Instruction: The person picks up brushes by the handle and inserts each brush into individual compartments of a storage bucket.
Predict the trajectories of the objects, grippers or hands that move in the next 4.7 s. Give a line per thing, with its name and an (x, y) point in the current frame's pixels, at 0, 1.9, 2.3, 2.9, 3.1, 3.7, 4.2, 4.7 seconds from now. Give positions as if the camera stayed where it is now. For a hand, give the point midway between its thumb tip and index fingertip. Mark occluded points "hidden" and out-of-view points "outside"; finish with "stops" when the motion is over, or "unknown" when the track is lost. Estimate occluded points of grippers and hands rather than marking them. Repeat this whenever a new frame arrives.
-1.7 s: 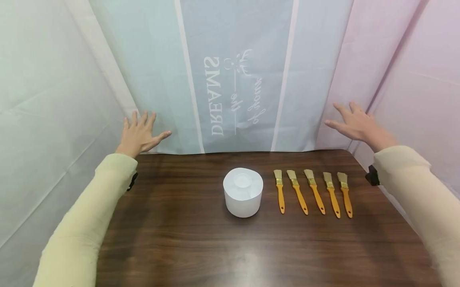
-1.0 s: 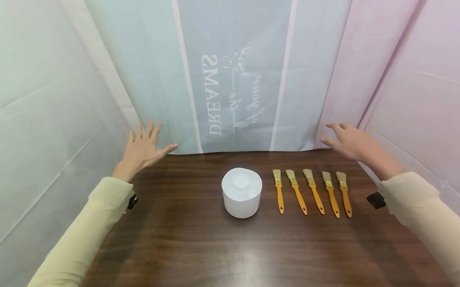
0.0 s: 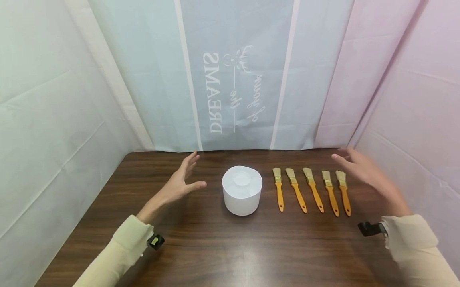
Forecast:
orange-handled paintbrush: (344, 193) hidden (344, 190) (338, 184) (334, 182) (327, 179) (322, 178) (313, 178)
left hand: (204, 167) (234, 188) (235, 189) stops

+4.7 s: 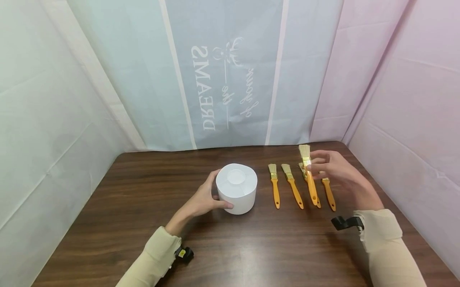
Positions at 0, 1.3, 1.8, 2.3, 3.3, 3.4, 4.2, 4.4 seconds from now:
orange-handled paintbrush: (309, 174) (291, 171) (285, 170) (275, 169) (261, 172) (260, 173) (255, 169) (255, 169)
right hand: (313, 161) (293, 158) (287, 157) (276, 156) (262, 158) (261, 159) (259, 156) (258, 156)

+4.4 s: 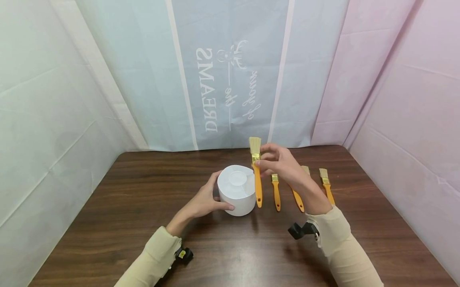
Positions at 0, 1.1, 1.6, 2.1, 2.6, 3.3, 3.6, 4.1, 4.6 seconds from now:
orange-handled paintbrush: (257, 171) (253, 165) (253, 164) (252, 164) (249, 166) (248, 168) stops
right hand: (260, 158) (260, 156) (259, 153) (258, 153) (255, 157) (253, 160) stops

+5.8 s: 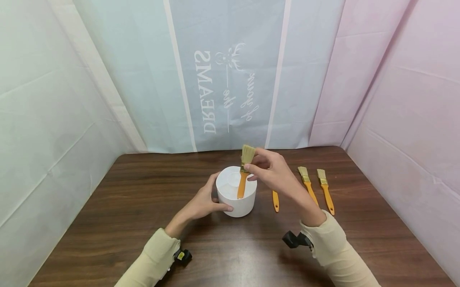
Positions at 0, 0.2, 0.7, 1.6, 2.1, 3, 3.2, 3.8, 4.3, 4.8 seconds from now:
orange-handled paintbrush: (244, 175) (244, 176) (242, 178) (242, 180) (242, 182) (242, 183) (241, 184) (240, 186) (239, 188) (238, 190)
right hand: (247, 165) (246, 165) (247, 166) (244, 167) (245, 169) (247, 171) (246, 172) (246, 176) (246, 179) (245, 181)

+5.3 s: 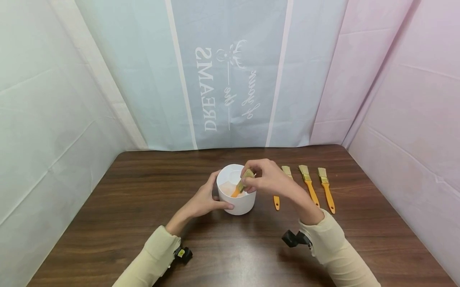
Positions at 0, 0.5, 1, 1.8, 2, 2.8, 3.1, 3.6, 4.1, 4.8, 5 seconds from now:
right hand: (246, 182) (247, 183) (246, 184) (247, 186) (247, 187) (246, 179) (255, 168) (274, 161) (297, 156) (321, 160) (327, 163)

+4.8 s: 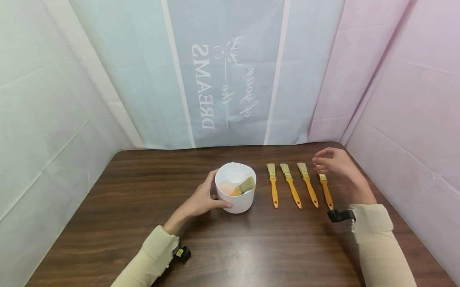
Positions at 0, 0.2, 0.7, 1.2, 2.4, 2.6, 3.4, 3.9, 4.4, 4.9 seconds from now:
orange-handled paintbrush: (325, 187) (325, 187) (325, 187) (325, 187) (324, 187) (324, 186) (324, 183) (323, 178) (321, 177) (318, 175)
right hand: (319, 158) (325, 161) (330, 170) (329, 175) (328, 178) (328, 178) (331, 172) (329, 167) (326, 166) (324, 162)

